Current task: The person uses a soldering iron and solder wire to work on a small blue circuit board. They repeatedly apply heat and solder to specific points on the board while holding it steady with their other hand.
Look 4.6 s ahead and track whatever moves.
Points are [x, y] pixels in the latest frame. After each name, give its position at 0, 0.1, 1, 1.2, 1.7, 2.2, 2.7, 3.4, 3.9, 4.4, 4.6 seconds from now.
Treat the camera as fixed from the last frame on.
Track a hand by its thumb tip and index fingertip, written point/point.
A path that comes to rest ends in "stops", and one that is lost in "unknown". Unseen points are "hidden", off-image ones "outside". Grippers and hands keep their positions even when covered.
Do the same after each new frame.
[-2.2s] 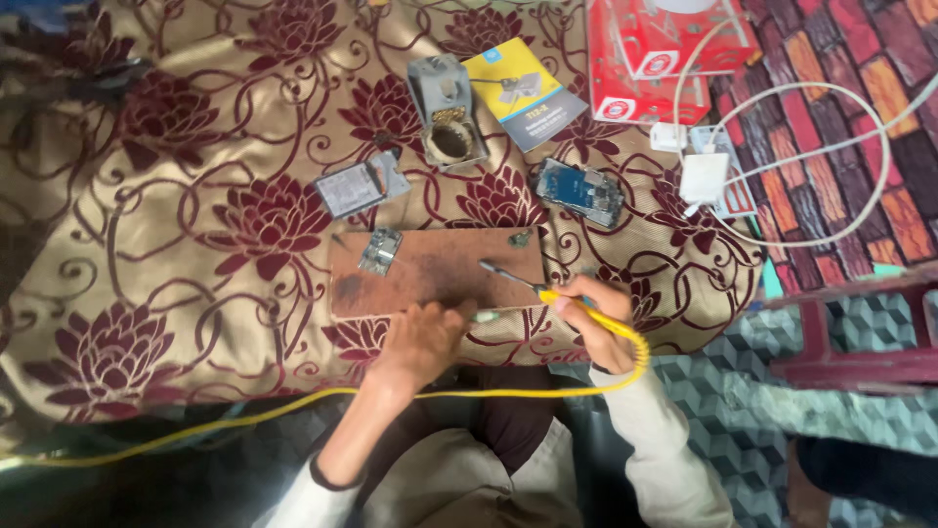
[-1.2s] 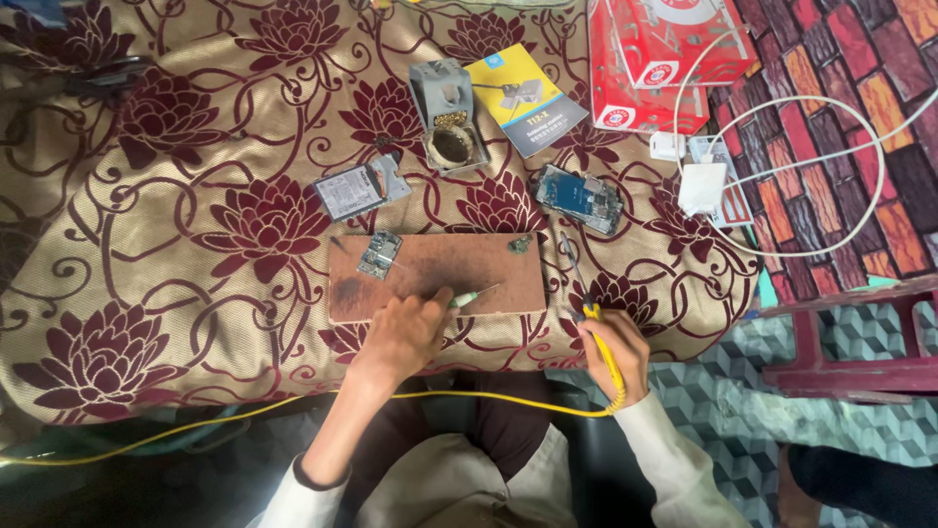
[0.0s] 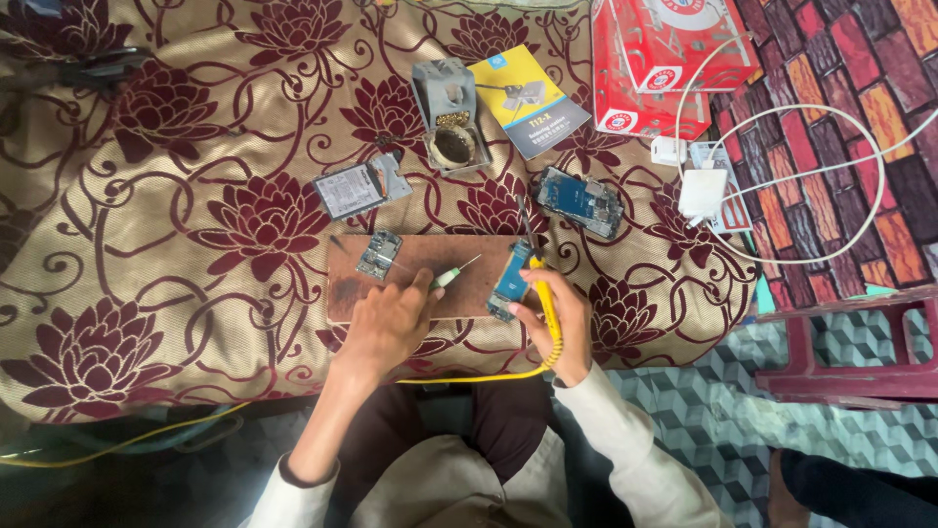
yellow soldering iron: [536, 268] [530, 268] [513, 264] [516, 298] [517, 349] [518, 346] [529, 340] [543, 333] [548, 330] stops
small green-handled screwdriver: [451, 274] [452, 275] [439, 278] [420, 270] [423, 284] [415, 279] [419, 281] [423, 293] [423, 293] [427, 297] [427, 300]
blue L-shaped circuit board: [510, 282] [499, 278] [475, 270] [474, 268] [474, 268] [474, 268] [477, 261] stops
left hand: [437, 298]/[424, 272] [436, 303]/[425, 273] [427, 294]/[412, 283] [400, 301]/[390, 279] [409, 297]/[397, 278] [395, 298]/[384, 291] [402, 300]/[390, 292] [404, 309]/[400, 291] [407, 307]/[400, 290] [412, 310]/[402, 297] [414, 314]/[405, 296]
right hand: [512, 306]/[524, 277] [507, 299]/[518, 274] [497, 292]/[502, 276] [531, 317]/[516, 311] [525, 373]/[515, 357] [527, 364]/[514, 350] [547, 360]/[529, 344] [561, 349]/[562, 331] [561, 336]/[554, 325] [562, 336]/[555, 327] [569, 335]/[560, 326]

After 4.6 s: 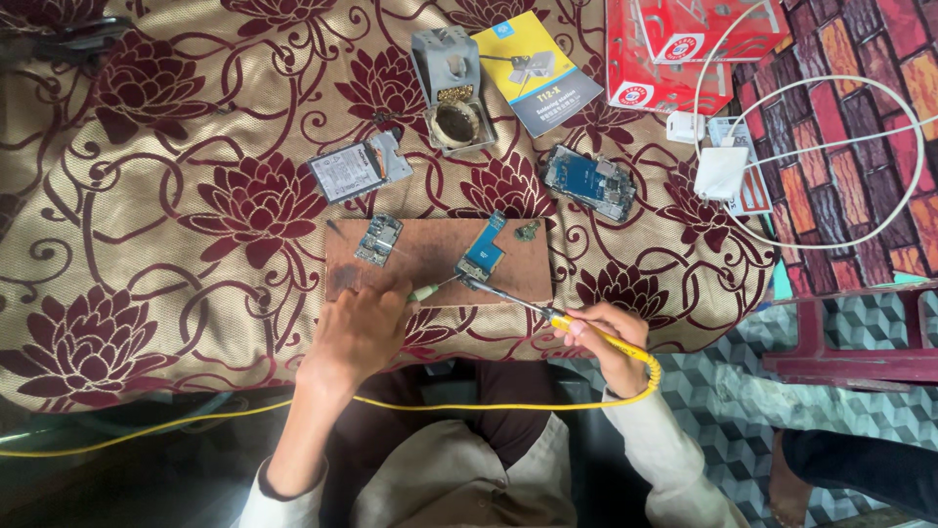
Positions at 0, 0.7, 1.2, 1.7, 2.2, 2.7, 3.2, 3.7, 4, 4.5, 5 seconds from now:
left hand: [413, 306]/[404, 285] [418, 307]/[404, 293] [408, 307]/[402, 297] [406, 306]/[404, 295] [401, 308]/[403, 295] [405, 303]/[404, 292] [401, 303]/[402, 298] [403, 304]/[405, 287] [401, 305]/[397, 313] [401, 324]/[405, 293] [404, 320]/[400, 309]

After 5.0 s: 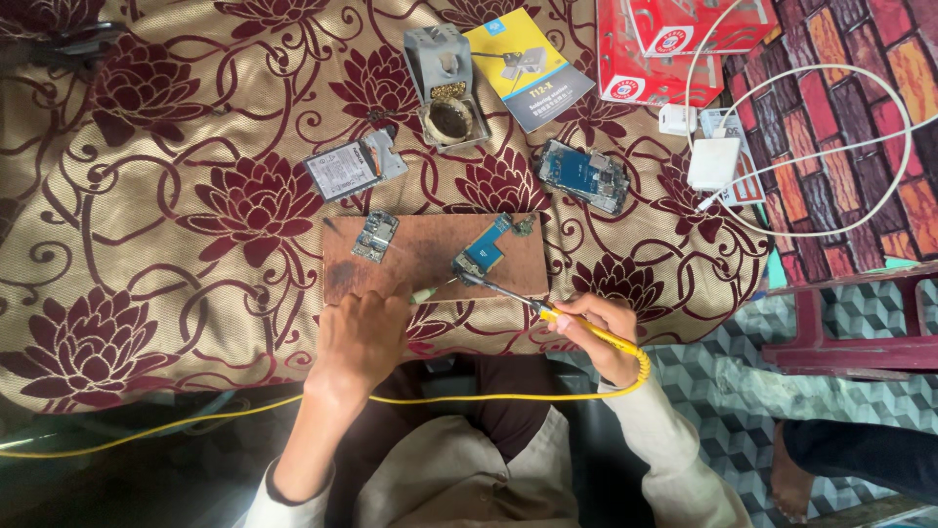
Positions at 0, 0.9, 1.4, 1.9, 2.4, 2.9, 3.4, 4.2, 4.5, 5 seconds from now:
yellow soldering iron: [551, 312] [552, 314] [550, 315] [540, 323] [534, 343] [524, 177] [497, 126] [502, 158] stops
left hand: [401, 318]/[397, 308] [403, 319]/[404, 296] [414, 300]/[407, 289] [408, 296]/[403, 282] [407, 295]/[402, 282] [412, 298]/[405, 288] [406, 298]/[406, 281] [407, 297]/[405, 289] [410, 298]/[406, 285] [413, 299]/[407, 276]
right hand: [564, 323]/[558, 313] [567, 323]/[560, 314] [563, 323]/[557, 316] [549, 332]/[551, 323] [538, 355]/[539, 343] [532, 180]/[534, 174] [489, 120]/[496, 118] [501, 160]/[508, 161] [508, 158]/[514, 157] [501, 161]/[509, 159]

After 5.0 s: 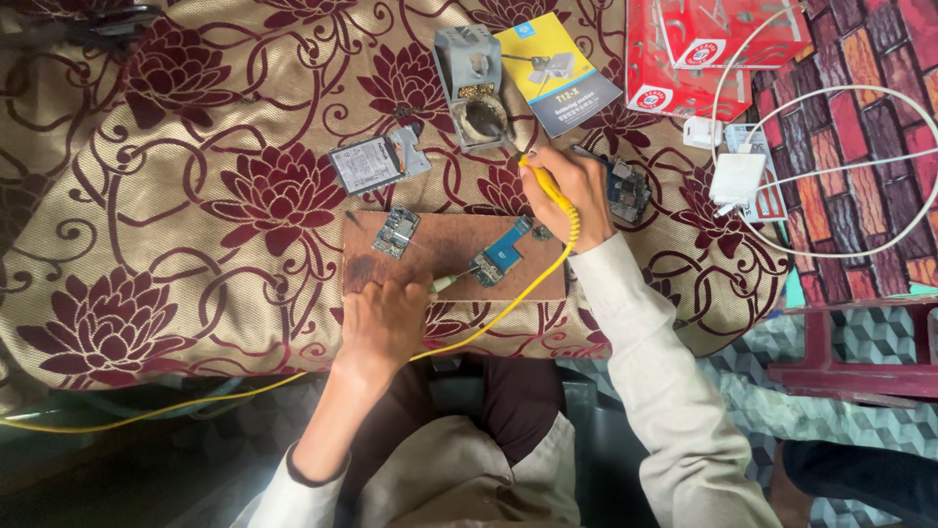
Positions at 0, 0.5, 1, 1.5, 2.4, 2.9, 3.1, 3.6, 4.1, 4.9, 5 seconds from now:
yellow soldering iron: [528, 163] [528, 154] [513, 168] [521, 173] [512, 176] [507, 196] [505, 191] [525, 209] [552, 319] [539, 346] [538, 346]
left hand: [429, 298]/[423, 275] [427, 299]/[424, 277] [425, 299]/[423, 281] [428, 299]/[420, 281] [424, 300]/[421, 289] [424, 300]/[423, 280] [423, 298]/[423, 281] [422, 301]/[420, 288] stops
right hand: [525, 166]/[534, 163] [527, 159]/[533, 155] [512, 173]/[518, 167] [519, 182]/[525, 177] [510, 183]/[513, 176] [506, 203]/[510, 197] [505, 198]/[510, 195] [528, 218]/[532, 208] [560, 327]/[564, 317] [540, 355]/[544, 345] [538, 355]/[541, 344]

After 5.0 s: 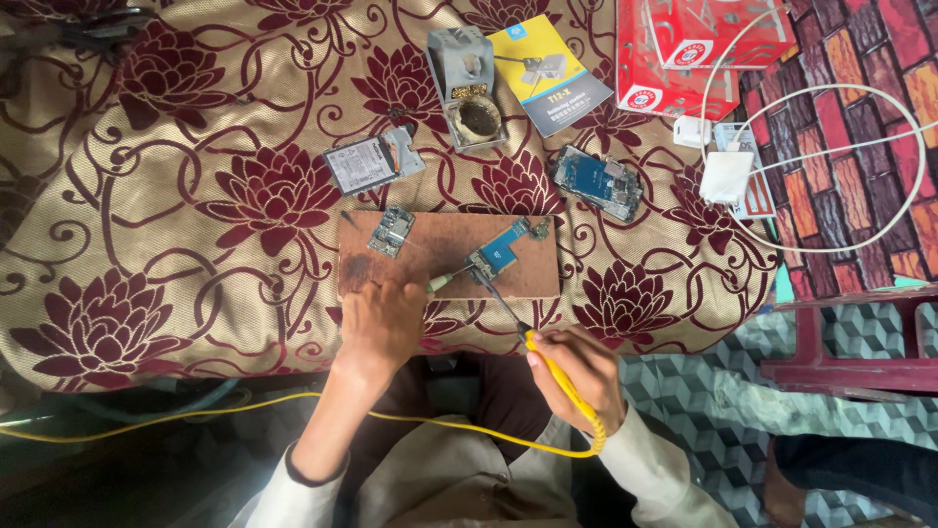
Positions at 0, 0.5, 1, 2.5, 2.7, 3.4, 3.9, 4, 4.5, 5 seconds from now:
yellow soldering iron: [533, 342] [526, 352] [512, 351] [511, 358] [512, 350] [525, 349] [524, 350] [520, 345] [533, 343] [559, 306]
left hand: [420, 301]/[416, 289] [419, 299]/[415, 290] [407, 300]/[412, 290] [407, 301]/[407, 303] [408, 299]/[406, 304] [407, 301]/[406, 301] [406, 298]/[409, 289] [406, 299]/[405, 299] stops
right hand: [533, 351]/[536, 340] [526, 368]/[529, 353] [510, 369]/[514, 352] [511, 375]/[513, 359] [510, 367]/[512, 351] [524, 364]/[526, 346] [523, 363]/[526, 347] [517, 362]/[521, 348] [534, 356]/[538, 346] [575, 314]/[568, 305]

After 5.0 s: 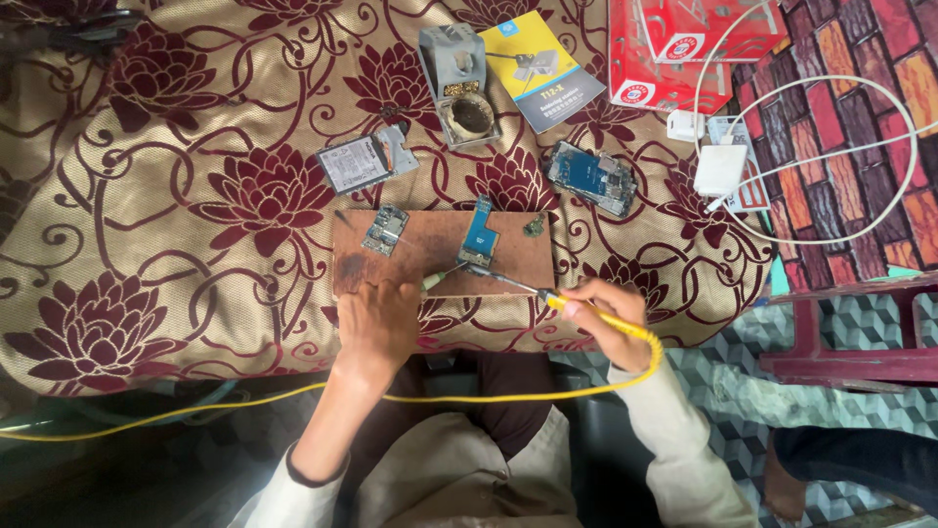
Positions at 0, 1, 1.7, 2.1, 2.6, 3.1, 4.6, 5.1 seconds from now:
yellow soldering iron: [557, 302] [570, 287] [574, 287] [573, 286] [568, 287] [573, 287] [572, 289] [570, 307]
left hand: [403, 301]/[402, 305] [406, 304]/[405, 308] [406, 304]/[409, 297] [406, 305]/[411, 291] [408, 304]/[408, 304] [406, 304]/[411, 292] [409, 302]/[411, 292] [417, 301]/[418, 280]
right hand: [574, 309]/[566, 301] [585, 286]/[577, 285] [589, 289]/[580, 282] [591, 288]/[582, 282] [583, 289]/[575, 282] [590, 289]/[579, 281] [586, 292]/[577, 284] [585, 312]/[571, 297]

